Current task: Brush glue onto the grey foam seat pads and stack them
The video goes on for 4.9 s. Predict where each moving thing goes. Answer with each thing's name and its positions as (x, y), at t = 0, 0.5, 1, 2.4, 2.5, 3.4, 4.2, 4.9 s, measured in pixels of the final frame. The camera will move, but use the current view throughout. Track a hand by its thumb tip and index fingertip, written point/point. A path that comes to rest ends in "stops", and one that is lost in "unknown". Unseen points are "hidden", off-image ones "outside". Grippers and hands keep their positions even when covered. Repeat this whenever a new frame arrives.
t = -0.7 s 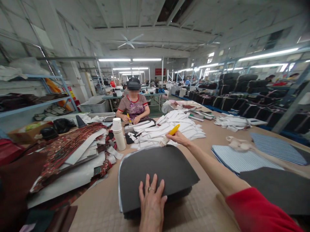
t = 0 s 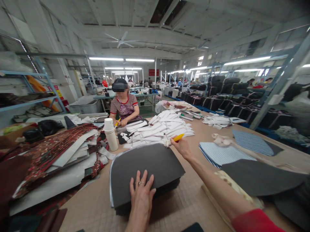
yellow-handled glue brush: (174, 139) (192, 159) (190, 188) (233, 170) (233, 170) (217, 144) outside outside
grey foam seat pad: (145, 169) (145, 169) (145, 169) (148, 169) (148, 169) (166, 146) outside outside
left hand: (148, 188)/(154, 177) (150, 188)/(154, 177) (120, 181)/(126, 169) (159, 190)/(157, 177) (156, 185)/(156, 177) (139, 178)/(123, 152) outside outside
right hand: (171, 139)/(171, 142) (187, 158)/(186, 159) (180, 184)/(178, 183) (227, 166)/(215, 161) (226, 167)/(215, 160) (205, 150)/(203, 146) outside outside

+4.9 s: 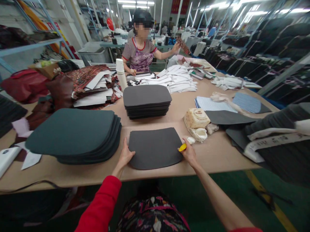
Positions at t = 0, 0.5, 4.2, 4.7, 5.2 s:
grey foam seat pad: (155, 148) (155, 148) (154, 144) (150, 141) (153, 148)
left hand: (136, 151)/(125, 137) (135, 150)/(124, 137) (131, 154)/(133, 145) (129, 158)/(133, 145) (131, 159)/(137, 143)

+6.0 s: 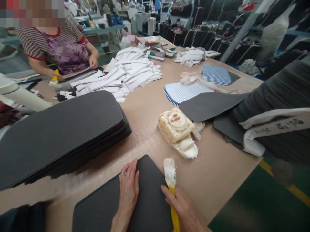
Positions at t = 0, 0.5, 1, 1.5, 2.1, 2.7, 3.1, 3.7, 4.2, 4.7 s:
yellow-handled glue brush: (172, 193) (172, 189) (170, 190) (171, 187) (147, 179) (150, 180) (105, 221) hidden (112, 210) (154, 176)
grey foam seat pad: (125, 206) (126, 200) (126, 204) (120, 216) outside stops
dark green seat pad: hidden hidden hidden hidden hidden hidden hidden hidden outside (129, 202)
left hand: (136, 172)/(136, 160) (134, 172)/(142, 162) (135, 172)/(141, 161) (134, 175)/(139, 162) (133, 190)/(120, 176) outside unknown
right hand: (171, 203)/(160, 188) (169, 205)/(161, 185) (167, 200)/(161, 186) (162, 189)/(157, 183) (144, 184)/(140, 178) (145, 186)/(143, 180) unknown

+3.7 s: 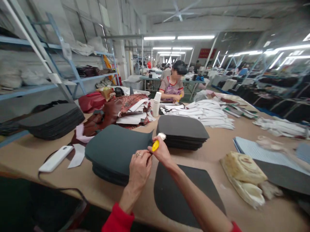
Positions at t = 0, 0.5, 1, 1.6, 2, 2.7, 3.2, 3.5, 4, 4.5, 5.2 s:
yellow-handled glue brush: (157, 143) (206, 162) (216, 179) (224, 182) (221, 134) (168, 119) (166, 108) (173, 107) (199, 109) (212, 118) (183, 124)
dark green seat pad: (119, 148) (170, 169) (182, 186) (186, 188) (183, 172) stops
left hand: (150, 160)/(152, 155) (164, 190)/(171, 189) (171, 209)/(176, 207) (177, 211)/(177, 210) (183, 145)/(186, 137) (178, 134)/(181, 131) (178, 135)/(181, 131) (178, 134)/(181, 132) (173, 135)/(181, 131) (174, 134)/(180, 130) (163, 120)/(164, 117)
right hand: (150, 147)/(153, 142) (198, 165)/(198, 160) (212, 184)/(209, 173) (222, 187)/(217, 179) (223, 129)/(211, 131) (164, 119)/(165, 121) (162, 106)/(165, 110) (169, 106)/(172, 109) (195, 107)/(195, 111) (210, 116)/(209, 120) (179, 122)/(177, 124)

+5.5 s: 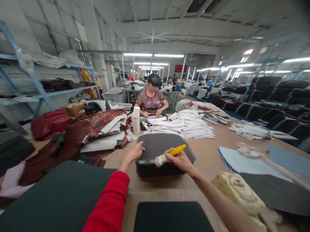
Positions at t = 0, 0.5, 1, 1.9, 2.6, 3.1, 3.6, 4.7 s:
yellow-handled glue brush: (170, 155) (232, 158) (213, 144) outside outside outside outside outside
grey foam seat pad: (165, 147) (163, 148) (159, 140) (199, 201) outside outside stops
left hand: (140, 151)/(144, 143) (174, 164)/(175, 156) (168, 145)/(171, 146) outside/(142, 189) outside/(130, 224) outside/(131, 227) outside/(134, 226) outside/(137, 223)
right hand: (166, 155)/(166, 156) (224, 153)/(220, 154) (201, 149)/(202, 138) outside/(254, 202) outside outside outside outside

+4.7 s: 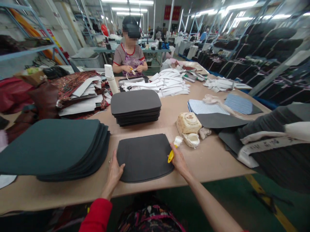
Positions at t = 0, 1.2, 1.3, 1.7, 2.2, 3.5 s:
yellow-handled glue brush: (174, 150) (164, 144) stops
left hand: (124, 162)/(115, 149) (120, 172)/(130, 155) (121, 171)/(130, 155) (117, 155)/(116, 150) (115, 155)/(116, 152) (116, 155)/(120, 147)
right hand: (170, 155)/(169, 144) (158, 146)/(158, 141) (158, 147)/(158, 142) (157, 149)/(159, 144) stops

